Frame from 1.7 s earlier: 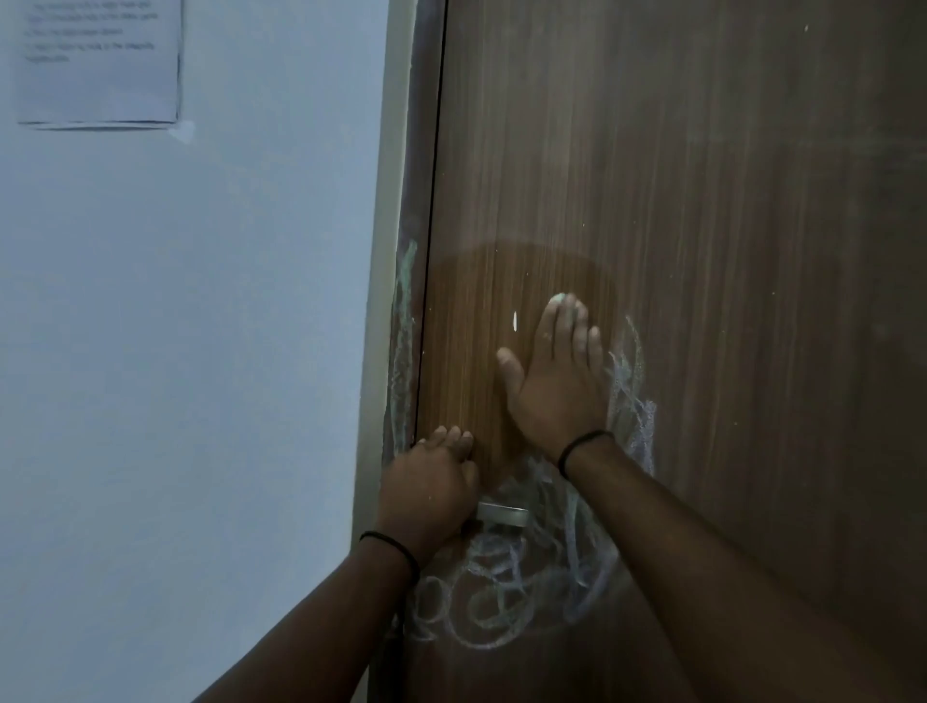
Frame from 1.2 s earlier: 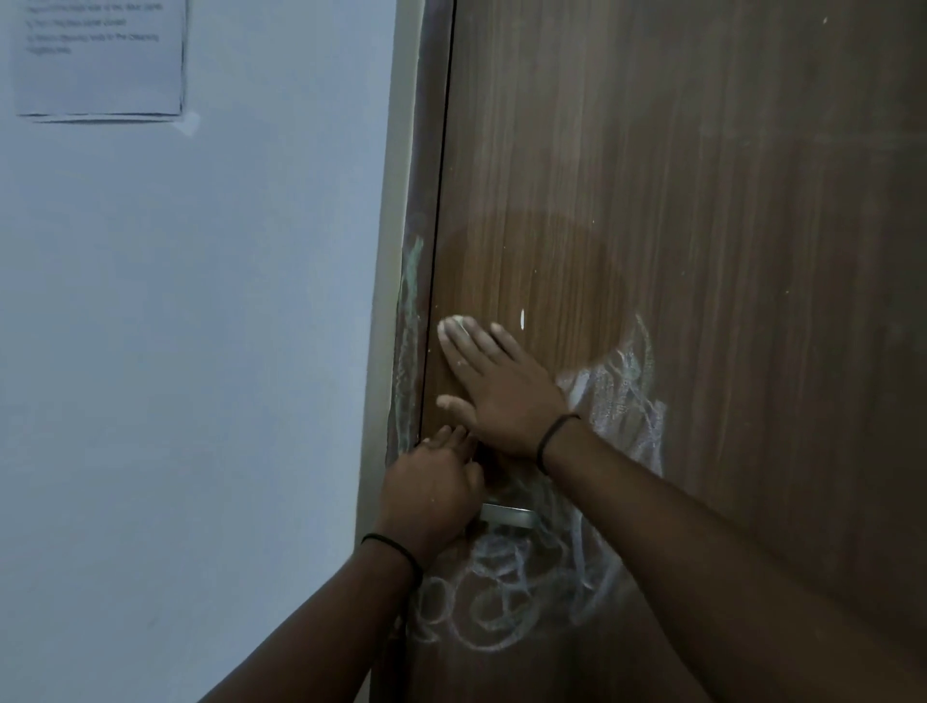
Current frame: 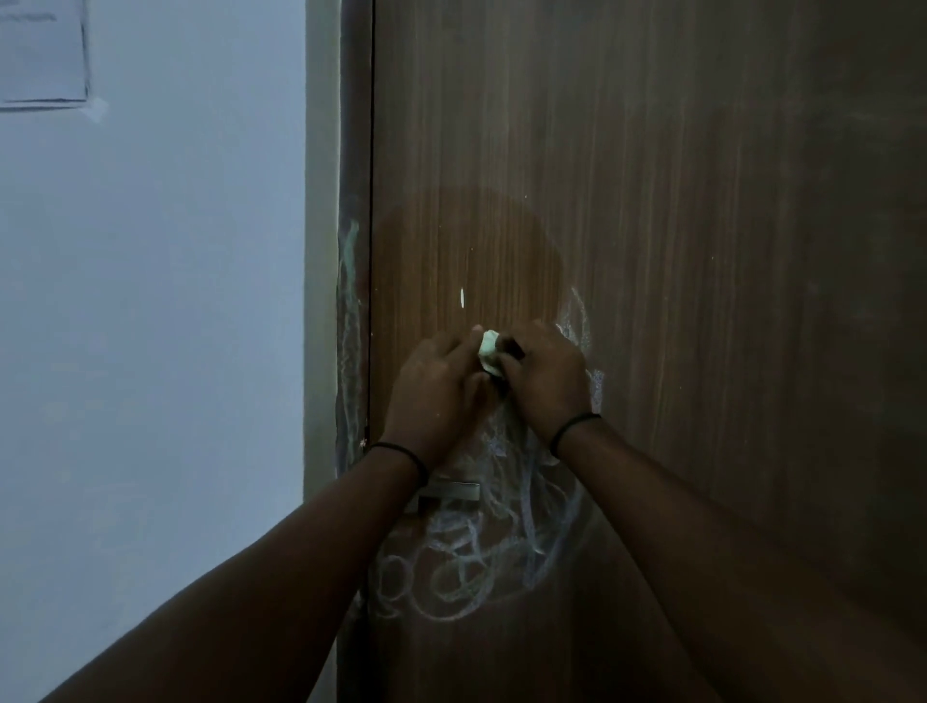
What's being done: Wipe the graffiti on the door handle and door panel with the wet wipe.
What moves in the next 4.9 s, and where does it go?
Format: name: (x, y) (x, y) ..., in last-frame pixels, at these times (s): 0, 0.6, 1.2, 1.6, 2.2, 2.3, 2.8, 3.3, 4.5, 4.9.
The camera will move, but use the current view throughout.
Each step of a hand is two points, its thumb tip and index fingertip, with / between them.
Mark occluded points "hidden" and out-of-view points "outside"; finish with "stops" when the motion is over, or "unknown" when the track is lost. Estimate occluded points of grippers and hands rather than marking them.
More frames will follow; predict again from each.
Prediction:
crumpled light green wet wipe: (491, 352) (516, 342) (566, 274) (586, 321) (598, 391) (574, 358) (551, 360) (573, 386) (591, 313) (618, 394)
left hand: (480, 371)/(477, 329) (511, 355)/(507, 346) (554, 283)/(556, 276) (580, 330)/(580, 326) (585, 402)/(591, 380) (565, 370)/(563, 354) (545, 373)/(545, 360) (559, 388)/(562, 378) (582, 321)/(579, 314) (607, 400)/(612, 388)
right hand: (503, 351)/(503, 357) (640, 375)/(648, 330) (643, 377)/(649, 332) (642, 381)/(650, 333) (644, 379)/(651, 333) (644, 381)/(652, 333) (644, 383)/(652, 336) (646, 391)/(655, 345) (650, 402)/(655, 357) (656, 400)/(661, 356)

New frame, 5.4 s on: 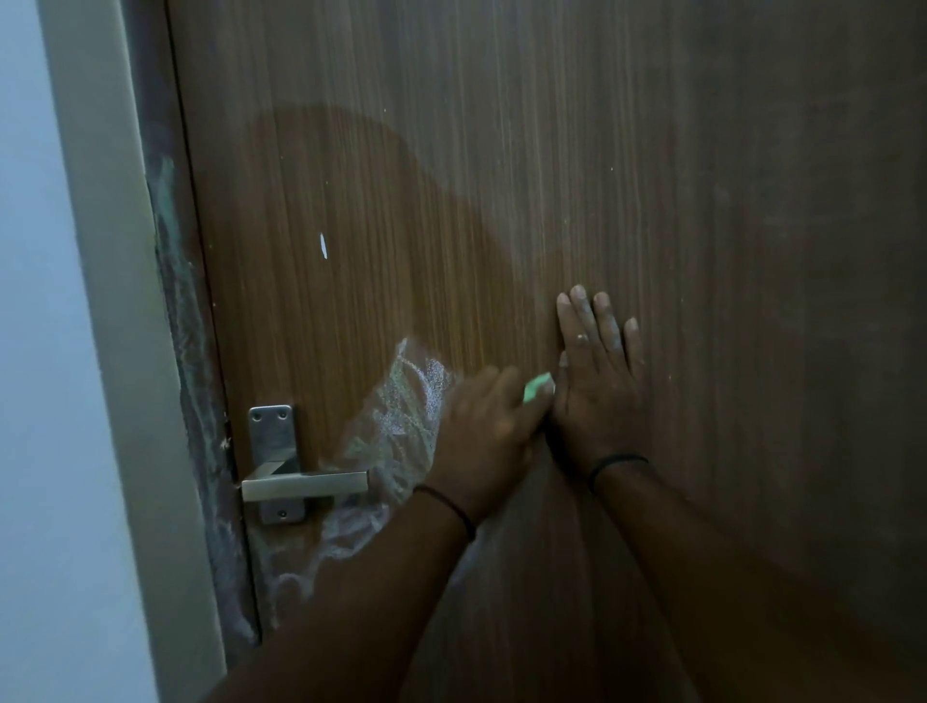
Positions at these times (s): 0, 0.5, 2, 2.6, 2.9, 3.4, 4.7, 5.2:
crumpled light green wet wipe: (539, 388) (519, 438) (496, 475) (480, 442) (408, 334) (401, 347) (481, 527) (509, 530)
left hand: (531, 399)/(541, 381) (520, 456)/(522, 431) (486, 484)/(494, 457) (467, 451)/(474, 427) (411, 354)/(405, 325) (416, 366)/(397, 337) (478, 550)/(480, 510) (500, 557)/(509, 517)
right hand: (566, 353)/(572, 300) (570, 356)/(573, 301) (577, 402)/(581, 349) (546, 393)/(572, 340) stops

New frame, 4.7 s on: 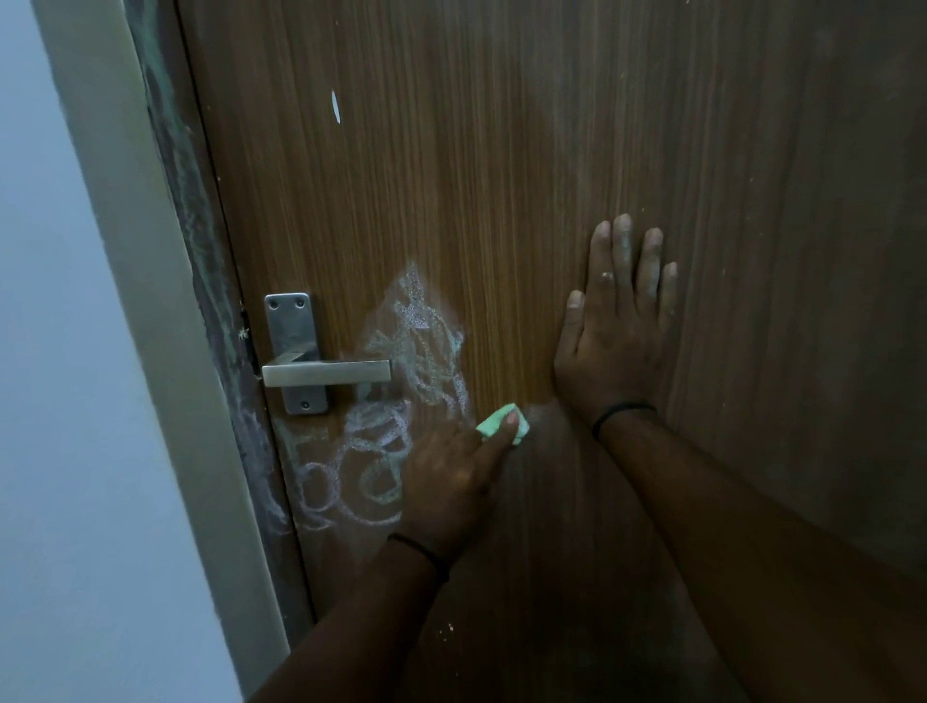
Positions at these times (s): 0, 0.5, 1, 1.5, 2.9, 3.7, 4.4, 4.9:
crumpled light green wet wipe: (505, 425) (534, 429) (519, 453) (478, 447) (444, 344) (371, 351) (454, 325) (445, 366)
left hand: (502, 446)/(505, 409) (523, 455)/(534, 417) (508, 485)/(520, 442) (471, 475)/(479, 433) (437, 363)/(416, 316) (371, 395)/(381, 403) (462, 345)/(440, 305) (443, 391)/(434, 352)
right hand: (584, 291)/(618, 229) (586, 289)/(617, 229) (587, 293)/(617, 231) (586, 299)/(616, 237) (574, 334)/(609, 276) stops

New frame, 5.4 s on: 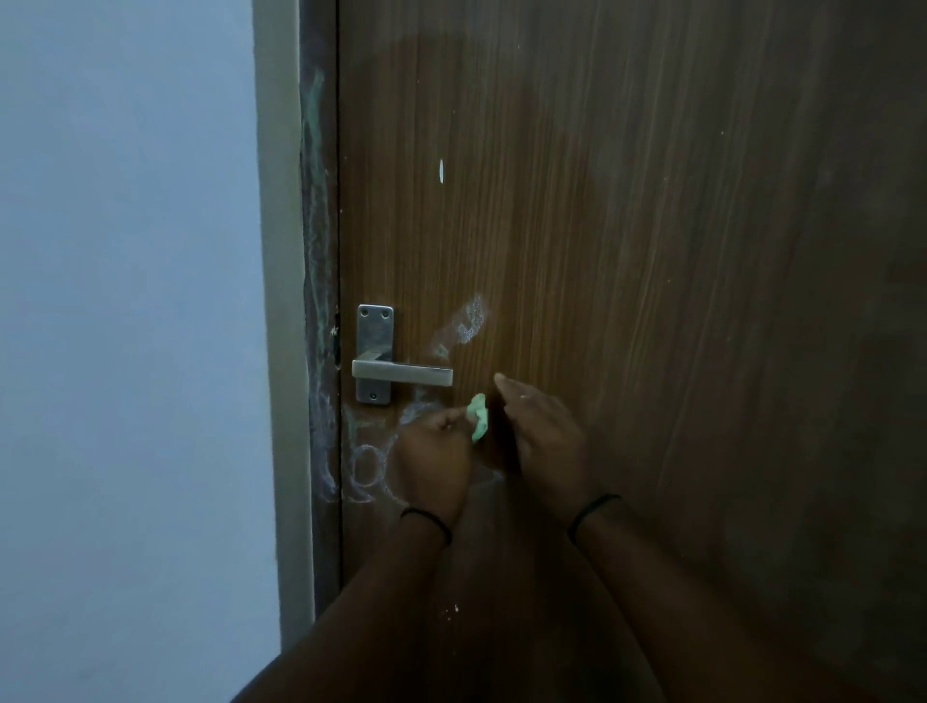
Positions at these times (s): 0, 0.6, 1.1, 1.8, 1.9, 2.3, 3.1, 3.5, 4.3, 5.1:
crumpled light green wet wipe: (478, 417) (490, 329) (477, 314) (455, 354) (462, 356) (432, 403) (467, 429) (484, 451) (528, 462) (559, 461)
left hand: (466, 416)/(472, 411) (390, 356)/(394, 367) (405, 369)/(405, 357) (401, 379)/(404, 356) (401, 379)/(404, 356) (400, 379)/(402, 356) (380, 424)/(373, 368) (400, 479)/(409, 434) (409, 484)/(400, 495) (469, 472)/(463, 486)
right hand: (511, 411)/(504, 378) (501, 337)/(497, 319) (484, 327)/(480, 316) (472, 379)/(457, 352) (474, 390)/(462, 359) (442, 449)/(438, 401) (452, 488)/(468, 429) (472, 507)/(484, 450) (507, 517)/(531, 463) (524, 517)/(555, 461)

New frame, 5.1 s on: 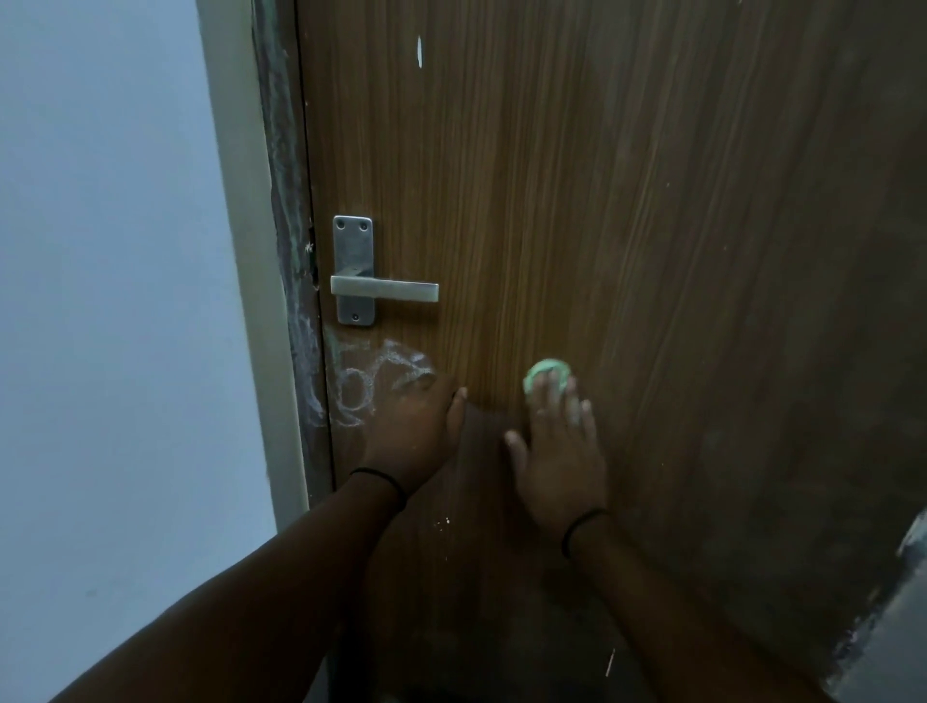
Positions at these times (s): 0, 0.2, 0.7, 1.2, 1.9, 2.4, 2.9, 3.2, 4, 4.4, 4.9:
crumpled light green wet wipe: (547, 378) (494, 329) (605, 225) (525, 362) (480, 378) (485, 379) (436, 407) (434, 419) (483, 423) (509, 409) (477, 411)
left hand: (458, 390)/(452, 404) (439, 382)/(437, 386) (479, 350)/(482, 341) (453, 375)/(457, 379) (463, 394)/(464, 353) (485, 404)/(482, 367) (432, 420)/(426, 410) (428, 443)/(427, 421) (475, 434)/(476, 420) (498, 413)/(501, 400) (468, 432)/(469, 407)
right hand: (513, 433)/(544, 379) (466, 386)/(492, 328) (555, 277)/(605, 230) (490, 413)/(525, 364) (497, 382)/(489, 375) (498, 383)/(484, 380) (480, 307)/(470, 275) (479, 316)/(474, 273) (485, 315)/(477, 274) (558, 315)/(556, 273) (558, 318)/(556, 274)

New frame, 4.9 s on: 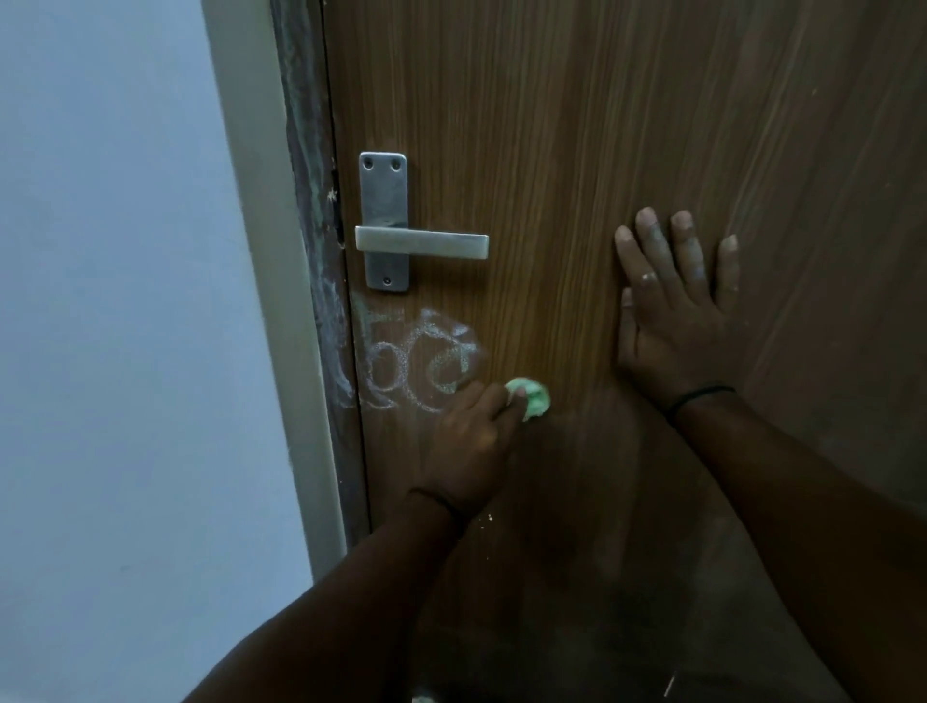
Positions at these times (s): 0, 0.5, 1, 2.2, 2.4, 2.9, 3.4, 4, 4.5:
crumpled light green wet wipe: (529, 397) (468, 373) (456, 372) (437, 400) (393, 411) (393, 398) (437, 337) (424, 350) (394, 349)
left hand: (518, 422)/(519, 392) (451, 390)/(454, 371) (447, 392)/(456, 379) (375, 433)/(386, 439) (375, 427)/(385, 428) (381, 432)/(382, 449) (406, 400)/(405, 422) (400, 402)/(395, 431) (360, 421)/(373, 434)
right hand: (637, 284)/(639, 227) (593, 299)/(622, 240) (469, 416)/(464, 378) (437, 410)/(439, 404) (390, 423)/(396, 416) (393, 409)/(396, 406) (442, 347)/(441, 346) (427, 374)/(428, 356) (400, 366)/(406, 355)

